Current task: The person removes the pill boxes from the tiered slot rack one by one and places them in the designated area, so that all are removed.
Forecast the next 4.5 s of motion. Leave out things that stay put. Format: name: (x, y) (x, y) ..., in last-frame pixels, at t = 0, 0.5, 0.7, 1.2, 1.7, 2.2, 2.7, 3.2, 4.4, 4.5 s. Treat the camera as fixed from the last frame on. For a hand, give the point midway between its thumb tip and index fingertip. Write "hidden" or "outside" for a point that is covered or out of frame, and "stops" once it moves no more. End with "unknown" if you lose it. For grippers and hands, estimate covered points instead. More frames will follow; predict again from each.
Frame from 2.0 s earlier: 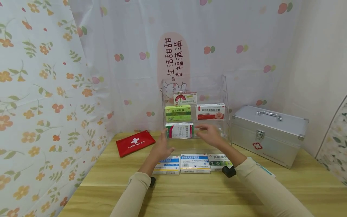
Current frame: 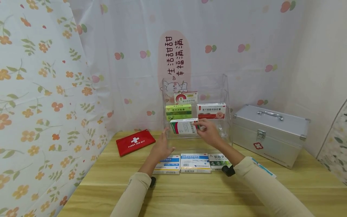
white pill box with green and magenta ends: (184, 127) (188, 126) (190, 128) (191, 138) (190, 153) (189, 171) (190, 178) (186, 181) (177, 182) (176, 183)
right hand: (197, 127) (203, 127) (205, 129) (206, 138) (206, 150) (203, 166) (202, 172) (200, 177) (192, 180) (192, 181)

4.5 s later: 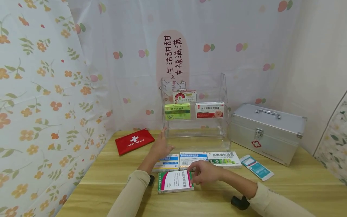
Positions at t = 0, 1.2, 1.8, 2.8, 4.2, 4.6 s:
white pill box with green and magenta ends: (176, 181) (170, 182) (166, 181) (162, 180) stops
right hand: (191, 179) (186, 182) (183, 181) (179, 180) (212, 127) (222, 116)

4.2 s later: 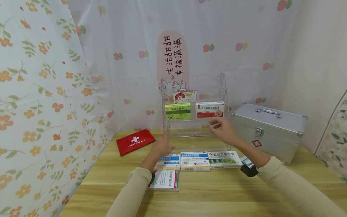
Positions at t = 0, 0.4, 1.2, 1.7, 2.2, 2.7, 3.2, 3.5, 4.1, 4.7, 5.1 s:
red and white pill box: (210, 110) (210, 110) (210, 110) (210, 110) (210, 111) (209, 110) (208, 111) (208, 110) (206, 105) (205, 104) (204, 109)
right hand: (212, 126) (222, 116) (219, 112) (217, 108) (219, 113) (219, 114) (219, 114) (216, 113) (216, 109) (216, 108) (215, 112)

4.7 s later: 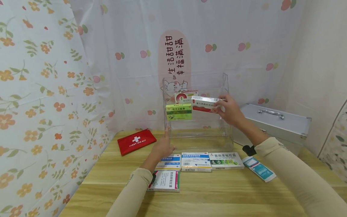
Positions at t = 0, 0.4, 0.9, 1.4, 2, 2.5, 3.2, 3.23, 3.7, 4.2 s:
red and white pill box: (207, 105) (205, 110) (206, 118) (203, 129) (201, 146) (199, 156) (200, 166) (200, 166) (200, 172) (199, 174)
right hand: (217, 109) (216, 112) (217, 120) (215, 131) (215, 143) (213, 152) (213, 160) (213, 160) (212, 165) (211, 168)

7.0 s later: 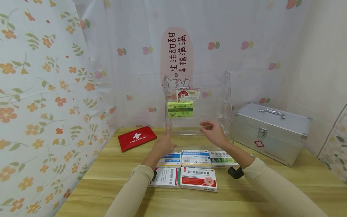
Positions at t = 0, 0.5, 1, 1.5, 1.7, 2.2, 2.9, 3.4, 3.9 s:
lime green pill box: (181, 109) (181, 109) (180, 109) (180, 109) (180, 109) (180, 108) (186, 105) (193, 110) (204, 121)
right hand: (202, 127) (197, 115) (191, 112) (189, 112) (189, 112) (191, 111) (197, 108) (205, 112) (218, 123)

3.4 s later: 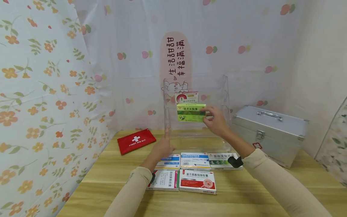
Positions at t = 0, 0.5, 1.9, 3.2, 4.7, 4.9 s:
lime green pill box: (191, 113) (202, 123) (234, 165) (234, 179) stops
right hand: (204, 114) (216, 125) (250, 164) (250, 175) (246, 166) (242, 160)

